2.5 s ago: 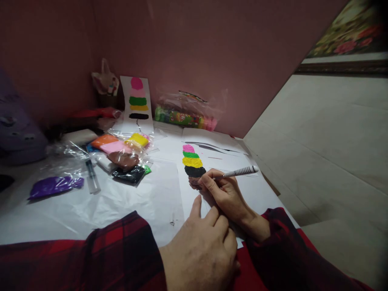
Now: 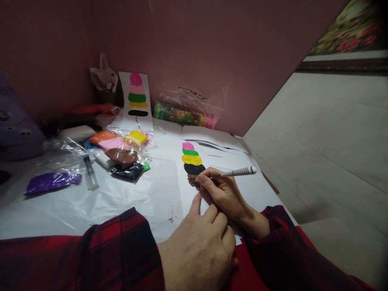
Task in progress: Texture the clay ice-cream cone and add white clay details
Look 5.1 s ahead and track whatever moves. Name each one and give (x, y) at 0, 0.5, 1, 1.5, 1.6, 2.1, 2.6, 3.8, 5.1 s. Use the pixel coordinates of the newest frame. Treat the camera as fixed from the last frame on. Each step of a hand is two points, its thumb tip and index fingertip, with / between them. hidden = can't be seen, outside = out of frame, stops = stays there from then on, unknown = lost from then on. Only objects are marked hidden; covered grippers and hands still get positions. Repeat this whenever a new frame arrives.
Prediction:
black-and-white striped pen: (229, 174) (229, 176) (229, 176) (229, 178) (229, 178) (229, 181) (230, 185) (229, 189) (228, 173)
right hand: (198, 175)/(198, 185) (198, 176)/(197, 185) (197, 176)/(197, 186) (196, 177)/(195, 185) (195, 177)/(195, 186) (195, 178)/(196, 187) (195, 179)/(194, 188) (196, 180)/(196, 187) (205, 170)/(201, 185)

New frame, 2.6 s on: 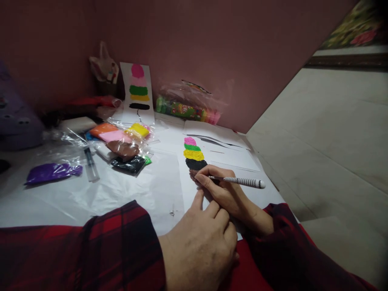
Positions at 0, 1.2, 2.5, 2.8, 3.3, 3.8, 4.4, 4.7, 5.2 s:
black-and-white striped pen: (233, 180) (232, 185) (231, 168) (229, 168) (230, 167) (229, 167) (232, 165) (229, 166) (229, 166)
right hand: (197, 174)/(196, 183) (198, 175)/(197, 182) (207, 164)/(202, 180) (204, 166)/(200, 179) (204, 165)/(201, 180) (203, 166)/(200, 180) (205, 162)/(203, 178) (203, 165)/(200, 180) (202, 165)/(201, 180)

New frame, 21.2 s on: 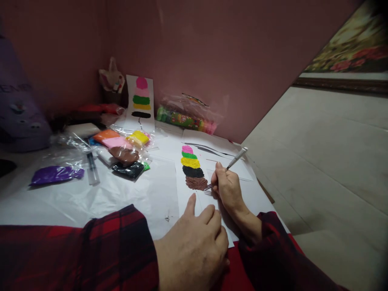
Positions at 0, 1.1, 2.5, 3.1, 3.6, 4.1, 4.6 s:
right hand: (217, 160)/(213, 182) (214, 161)/(212, 182) (214, 161)/(211, 183) (211, 164)/(208, 184) (210, 166)/(207, 184) stops

